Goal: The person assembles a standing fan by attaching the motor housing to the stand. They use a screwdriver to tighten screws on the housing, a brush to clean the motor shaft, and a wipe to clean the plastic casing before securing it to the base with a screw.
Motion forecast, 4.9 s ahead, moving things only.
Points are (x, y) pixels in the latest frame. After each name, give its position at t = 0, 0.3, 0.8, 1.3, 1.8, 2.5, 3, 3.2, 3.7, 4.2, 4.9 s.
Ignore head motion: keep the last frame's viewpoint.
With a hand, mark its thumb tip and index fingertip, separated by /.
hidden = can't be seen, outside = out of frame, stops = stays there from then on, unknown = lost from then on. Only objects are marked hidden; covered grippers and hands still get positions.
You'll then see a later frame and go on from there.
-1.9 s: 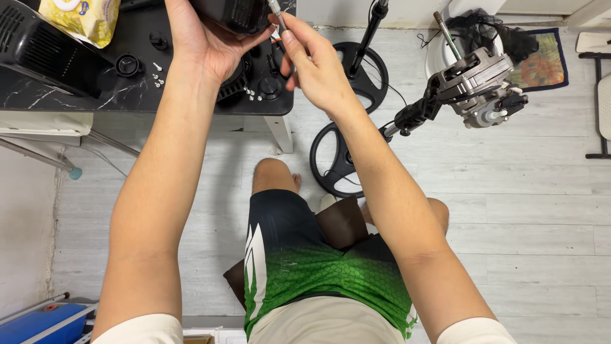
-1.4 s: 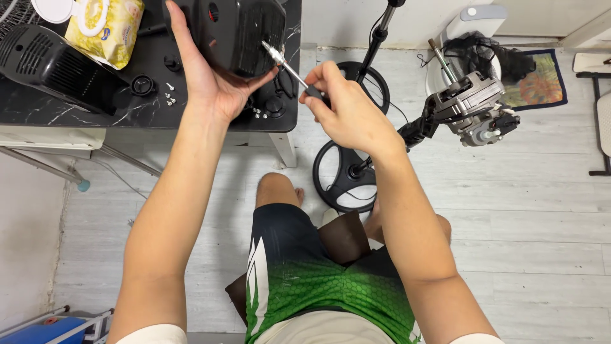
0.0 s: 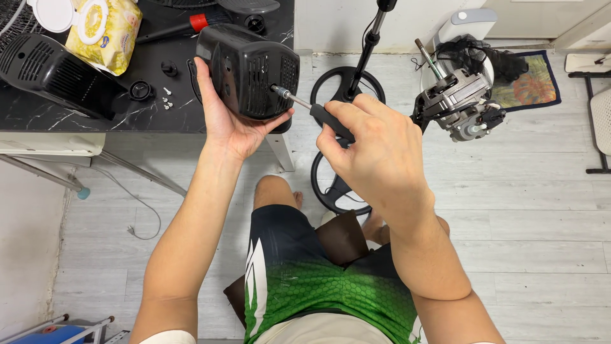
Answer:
black plastic motor housing: (246, 71) (247, 71) (232, 63) (235, 67) (236, 66) (237, 65) (301, 108) (308, 116) (297, 111) (270, 71) (285, 60)
black-handled screwdriver: (317, 112) (317, 112) (319, 112) (310, 111) (307, 109) (308, 128) hidden hidden hidden hidden hidden
left hand: (191, 63)/(261, 58) (192, 63)/(260, 57) (177, 59)/(245, 50) (178, 61)/(245, 54) (178, 59)/(246, 52) (230, 95)/(164, 39) (318, 172)/(246, 79) (323, 167)/(260, 98) (314, 173)/(242, 96) (281, 104)/(204, 47) (272, 56)/(216, 27)
right hand: (327, 123)/(329, 106) (326, 122)/(332, 111) (329, 118)/(331, 116) (320, 127)/(318, 106) (317, 125)/(310, 107) (303, 123)/(290, 127) (320, 138)/(316, 120) (328, 130)/(318, 128) (320, 143)/(324, 115) (314, 112)/(312, 117) (314, 96)/(323, 86)

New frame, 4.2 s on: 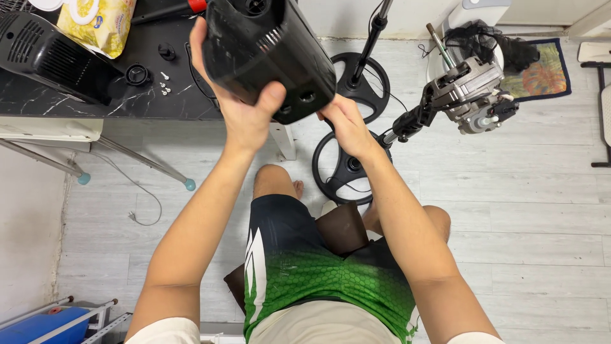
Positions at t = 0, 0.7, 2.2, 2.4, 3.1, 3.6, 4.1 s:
black plastic motor housing: (269, 59) (287, 48) (271, 51) (234, 52) (183, 54) (140, 63) (140, 66)
black-handled screwdriver: hidden hidden (322, 122) (330, 127) (282, 73) (276, 61) (276, 59)
left hand: (280, 94)/(201, 32) (272, 43)/(214, 10) (274, 88)/(198, 40) (223, 70)/(165, 46) (218, 92)/(127, 57) (187, 94)/(101, 71) (187, 92)/(101, 72)
right hand: (316, 103)/(314, 108) (316, 86)/(326, 76) (333, 83)/(319, 70) (324, 81)/(315, 87) (267, 80)/(269, 75) (266, 75)/(268, 67) (258, 70)/(263, 62)

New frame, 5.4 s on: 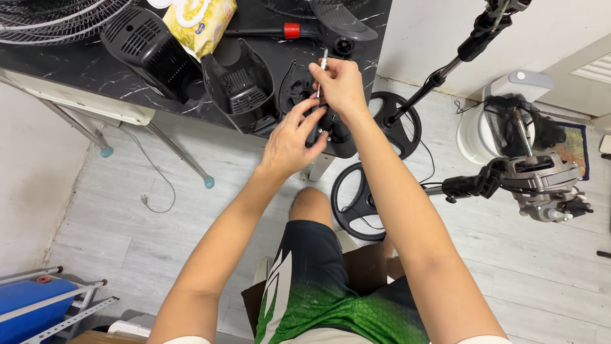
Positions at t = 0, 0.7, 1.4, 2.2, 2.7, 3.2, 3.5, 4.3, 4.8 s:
black-handled screwdriver: (318, 94) (301, 72) hidden hidden (323, 94) stops
black brush with red collar: (277, 32) (277, 32) (276, 30) (288, 37) (393, 40) (554, 184) outside outside (595, 286)
fan stand with exposed motor: (473, 184) (473, 184) (473, 184) (473, 184) (473, 184) (473, 184) (448, 161) (450, 171) (450, 172)
left hand: (325, 137)/(322, 110) (323, 113)/(308, 86) (307, 55)/(303, 32) (313, 70)/(308, 29) (366, 87)/(341, 40) (465, 123)/(470, 114) (585, 120)/(595, 110) (578, 140)/(560, 144) (578, 148)/(559, 152)
right hand: (313, 66)/(314, 76) (299, 59)/(304, 48) (292, 47)/(289, 23) (298, 54)/(304, 45) (364, 70)/(378, 51) (466, 159)/(487, 138) (578, 187)/(603, 179) (562, 222)/(579, 221) (537, 226)/(562, 228)

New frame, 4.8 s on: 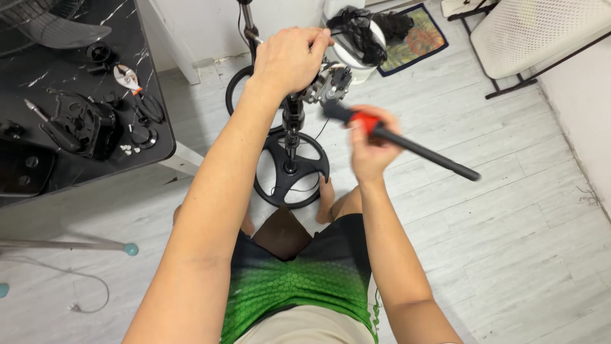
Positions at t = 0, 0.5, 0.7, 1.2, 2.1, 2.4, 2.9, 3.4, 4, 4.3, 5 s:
black brush with red collar: (396, 140) (377, 149) (421, 133) (358, 105) (379, 31) (400, 39) (437, 45) (431, 94) (393, 113) (383, 120) (332, 163)
fan stand with exposed motor: (294, 112) (294, 112) (293, 108) (292, 113) (294, 119) (293, 116) (294, 119) (291, 117) (281, 115) (277, 115) (275, 117)
left hand: (325, 33)/(328, 44) (326, 30)/(325, 44) (325, 30)/(327, 44) (330, 31)/(326, 45) (314, 13)/(329, 12) (323, 24)/(333, 49) (318, 23)/(331, 53) (318, 32)/(323, 53) (305, 29)/(302, 31) (293, 23)/(295, 47) (296, 23)/(298, 47)
right hand: (352, 117)/(365, 106) (349, 117)/(361, 107) (362, 105)/(371, 91) (321, 98)/(330, 84) (341, 44)/(348, 36) (355, 42)/(361, 34) (364, 54)/(366, 50) (356, 84)/(362, 79) (352, 94)/(353, 91) (349, 99)/(351, 94) (300, 140)/(305, 134)

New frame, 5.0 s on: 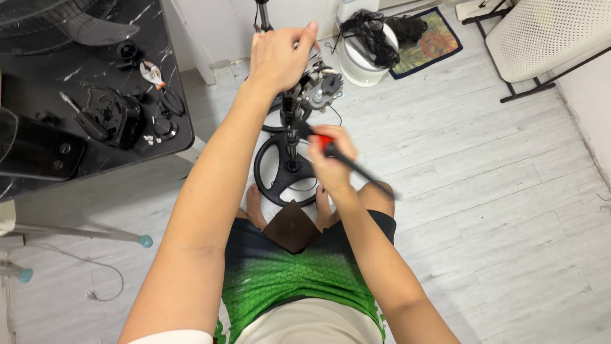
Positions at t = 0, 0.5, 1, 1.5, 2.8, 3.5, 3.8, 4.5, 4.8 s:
black brush with red collar: (344, 160) (329, 165) (349, 83) (377, 146) (382, 36) (343, 102) (346, 81) (370, 78) (375, 120)
fan stand with exposed motor: (292, 112) (293, 112) (288, 112) (289, 111) (302, 108) (291, 116) (294, 117) (302, 116) (307, 109)
left hand: (314, 26)/(315, 49) (313, 29)/(315, 53) (304, 30)/(317, 44) (270, 52)/(278, 45) (282, 77)/(279, 79) (263, 83)/(254, 90) (279, 91)/(275, 100) (317, 30)/(310, 23) (327, 28)/(320, 34)
right hand: (314, 137)/(318, 131) (299, 137)/(304, 127) (308, 89)/(315, 76) (335, 114)/(341, 115) (367, 23)/(348, 26) (317, 92)/(313, 87) (324, 66)/(325, 79) (348, 66)/(333, 77) (333, 96)/(340, 90)

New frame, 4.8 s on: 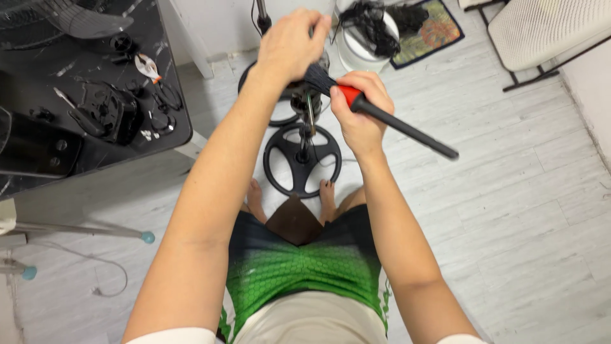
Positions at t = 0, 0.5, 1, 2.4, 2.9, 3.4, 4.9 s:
black brush with red collar: (378, 114) (369, 109) (374, 130) (371, 113) (379, 99) (380, 84) (346, 151)
left hand: (328, 18)/(319, 25) (315, 13)/(316, 26) (311, 22)/(316, 32) (316, 26)/(318, 35) (315, 29)/(321, 39) (315, 28)/(321, 37) (315, 22)/(312, 25)
right hand: (334, 89)/(342, 84) (326, 92)/(330, 89) (334, 104)/(339, 96) (336, 102)/(343, 90) (333, 100)/(334, 90) (336, 88)/(337, 78) (314, 125)/(322, 115)

